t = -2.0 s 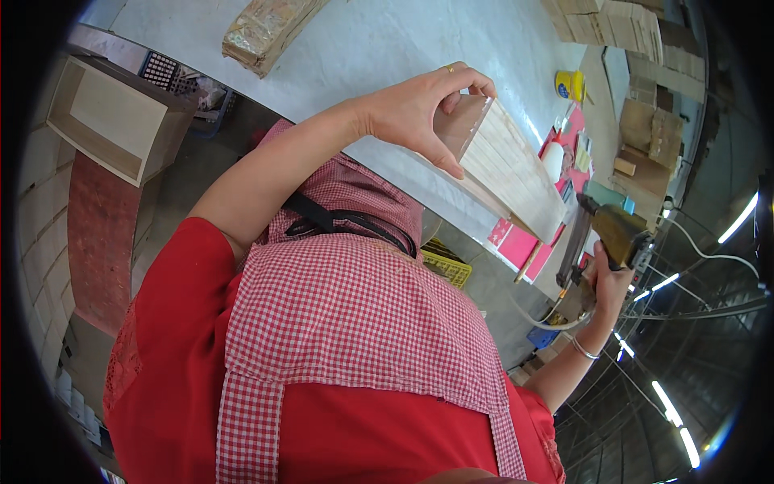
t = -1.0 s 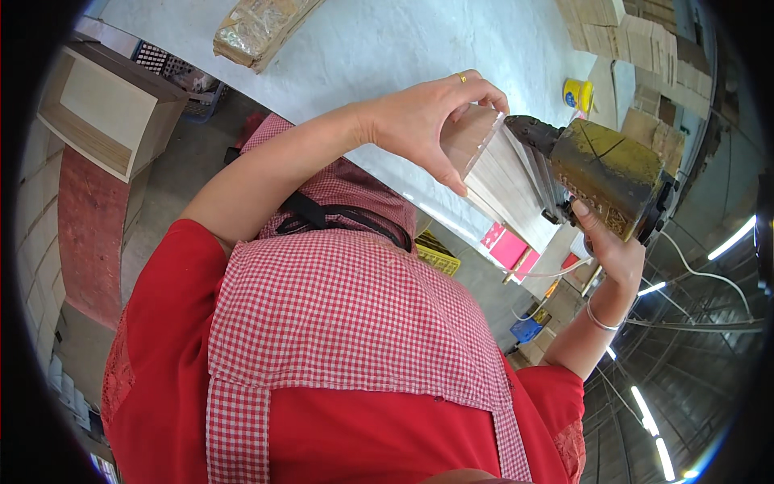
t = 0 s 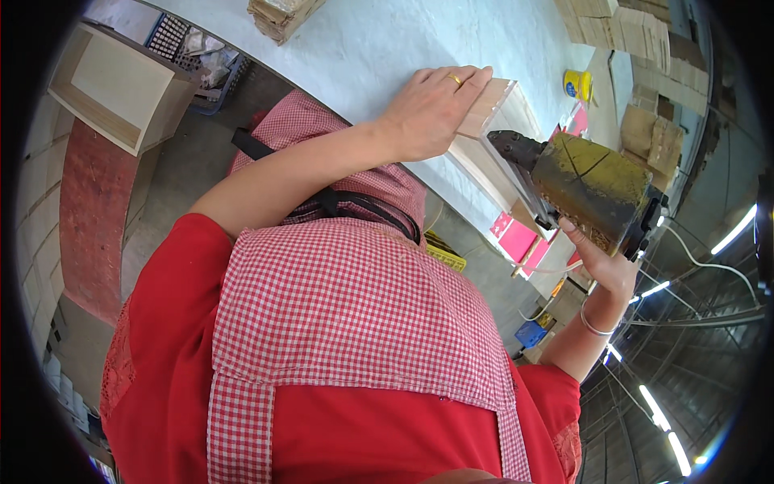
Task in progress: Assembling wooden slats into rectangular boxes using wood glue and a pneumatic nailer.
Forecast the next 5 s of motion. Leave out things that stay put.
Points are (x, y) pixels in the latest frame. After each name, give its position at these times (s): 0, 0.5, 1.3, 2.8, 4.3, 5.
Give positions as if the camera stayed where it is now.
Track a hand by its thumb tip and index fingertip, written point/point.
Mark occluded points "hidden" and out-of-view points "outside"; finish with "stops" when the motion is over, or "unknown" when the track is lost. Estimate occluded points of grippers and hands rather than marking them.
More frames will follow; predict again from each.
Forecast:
rectangular wooden box frame: (496, 151) (495, 156) (502, 149) (484, 75) (476, 65) (476, 65)
white glue bottle with red nozzle: (557, 158) (557, 158) (557, 158) (557, 158) (563, 130) (542, 101)
left hand: (460, 118)/(489, 70) (456, 110)/(489, 70) (451, 113)/(483, 65) (455, 76)/(485, 71) (467, 152)/(496, 130) (463, 159)/(486, 137)
right hand: (561, 229)/(580, 199) (560, 226)/(579, 197) (594, 234)/(600, 232) (549, 184)/(558, 187) (566, 133)/(579, 120) (523, 103)/(559, 86)

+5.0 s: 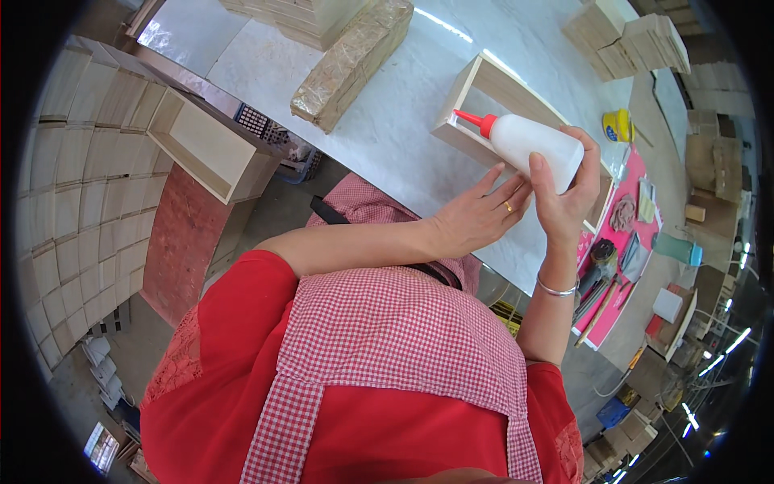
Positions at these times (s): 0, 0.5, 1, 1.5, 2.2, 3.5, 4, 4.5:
white glue bottle with red nozzle: (532, 148) (544, 107) (583, 140) (611, 168) (638, 222) (608, 252) (523, 167) (571, 211)
left hand: (501, 222)/(521, 198) (502, 220)/(522, 196) (499, 218)/(519, 195) (495, 217)/(514, 196) (482, 212)/(507, 191) (486, 211)/(509, 190) (480, 223)/(495, 200) (477, 223)/(492, 201)
right hand: (531, 155)/(566, 129) (541, 109)/(575, 95) unknown

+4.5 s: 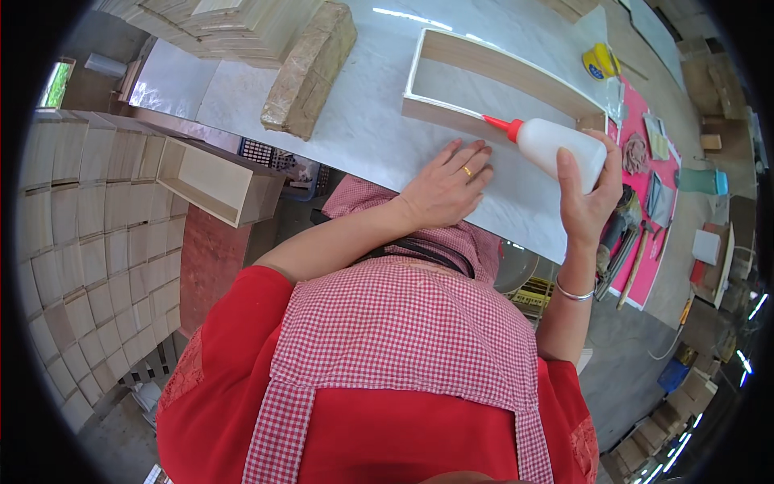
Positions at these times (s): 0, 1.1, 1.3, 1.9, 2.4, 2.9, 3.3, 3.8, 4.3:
rectangular wooden box frame: (502, 91) (502, 91) (502, 91) (502, 91) (502, 91) (502, 91) (502, 91) (522, 110) (496, 109)
white glue bottle with red nozzle: (558, 150) (632, 217) (636, 223) (637, 189) (611, 143) (620, 144) stops
thin rectangular wooden panel: hidden hidden hidden hidden hidden (542, 361) (544, 365) (568, 375) (619, 182)
left hand: (478, 195)/(487, 169) (470, 196)/(481, 170) (470, 196)/(480, 170) (468, 195)/(478, 169) (462, 200)/(475, 175) (459, 189)/(478, 168) (454, 192)/(474, 170) (501, 139)/(532, 96) (456, 135)/(460, 120)
right hand: (559, 150)/(588, 134) (636, 216)/(652, 215) (641, 220)/(655, 221) (642, 188)/(656, 192) (610, 148)/(621, 154) (602, 338)/(600, 348) (542, 345)/(538, 372) (564, 357)/(572, 387) (603, 242)/(664, 189)

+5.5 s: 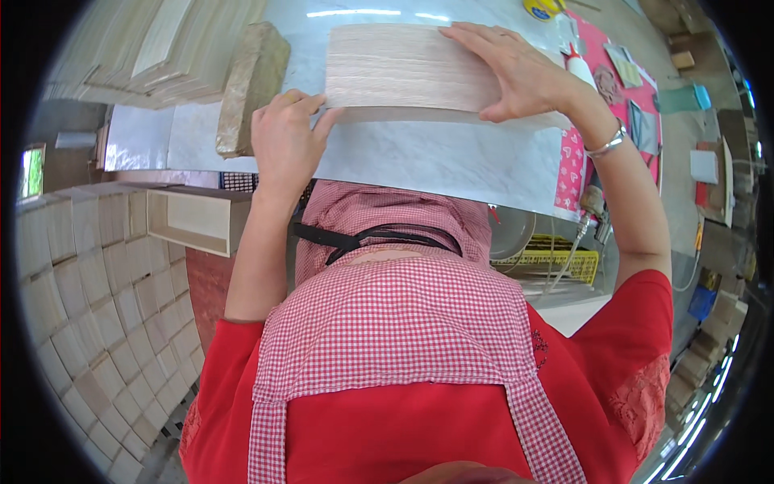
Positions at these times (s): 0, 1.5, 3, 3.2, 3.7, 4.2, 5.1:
rectangular wooden box frame: (435, 114) (438, 115) (450, 109) (453, 110) (473, 110) (477, 111) (447, 109)
yellow and black pneumatic nailer: (593, 181) (593, 181) (593, 181) (609, 152) (635, 161) (619, 144) (604, 133)
thin rectangular wooden panel: (435, 68) (453, 74) (444, 63) (446, 64) (441, 62) (440, 63) (461, 75)
left hand: (338, 112)/(322, 99) (322, 111)/(307, 101) (516, 109)/(515, 60) (519, 116)/(516, 64) (524, 114)/(519, 66) (527, 112)/(524, 69) (453, 108)/(452, 60)
right hand: (487, 103)/(447, 29) (558, 126)/(562, 120) (582, 170)/(612, 171) (582, 166)/(608, 167) (625, 177)/(629, 181) (606, 155)/(613, 161) (601, 152)/(609, 151)

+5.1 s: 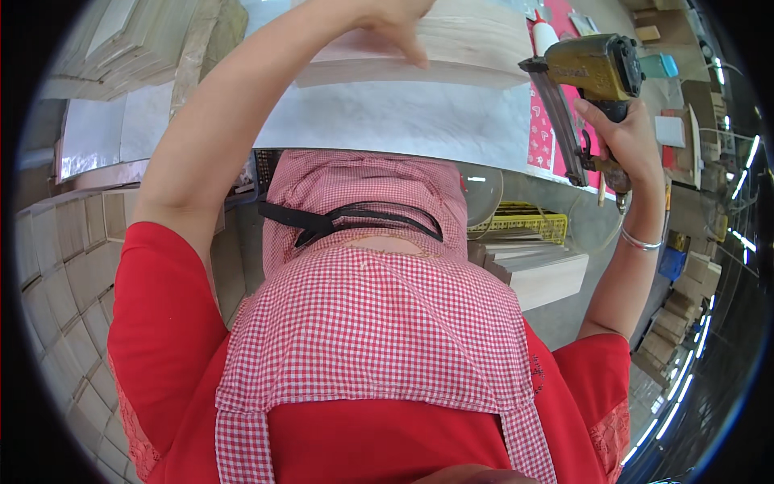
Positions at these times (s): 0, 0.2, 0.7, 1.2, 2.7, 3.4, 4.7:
rectangular wooden box frame: (411, 73) (402, 73) (383, 71) (384, 72) (356, 89) (365, 88) (426, 81)
yellow and black pneumatic nailer: (585, 82) (540, 71) (478, 52) (458, 50) (287, 97) (288, 68) (564, 186)
thin rectangular wooden panel: (429, 34) (424, 33) (426, 33) (432, 33) (386, 33) (384, 32) (471, 63)
left hand: (421, 67)/(418, 21) (408, 66)/(408, 23) (414, 64)/(418, 37) (419, 66)/(430, 31) (353, 76)/(348, 27) (339, 81)/(331, 25) outside
right hand: (577, 106)/(583, 106) (543, 92)/(555, 94) (509, 84)/(526, 78) (505, 88)/(521, 91) (448, 106)/(463, 94) (448, 108)/(470, 100) (536, 208)/(547, 197)

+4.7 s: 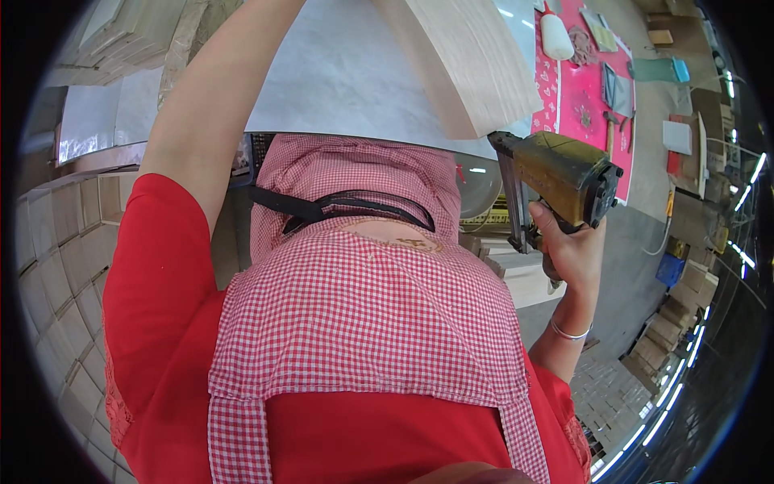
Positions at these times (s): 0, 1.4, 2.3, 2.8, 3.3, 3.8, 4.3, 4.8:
rectangular wooden box frame: (426, 67) (431, 79) (419, 76) (433, 92) (434, 96) (451, 94) (452, 94) (422, 94)
yellow and black pneumatic nailer: (556, 181) (585, 148) (604, 126) (612, 139) (612, 142) (601, 138) (592, 125) (606, 125)
thin rectangular wooden panel: (474, 51) (476, 62) (423, 34) (435, 43) (436, 47) (454, 47) (457, 47) (426, 45)
left hand: outside outside (324, 45)/(286, 29) (383, 63)/(379, 16) (346, 73)/(355, 20) (409, 91)/(401, 35) (429, 70)/(421, 21) (371, 123)/outside
right hand: (531, 204)/(544, 193) (572, 170)/(581, 167) (586, 144)/(594, 158) (595, 155)/(600, 167) (596, 158)/(602, 165) (579, 156)/(587, 163) (567, 147)/(579, 157) (577, 148)/(585, 153)

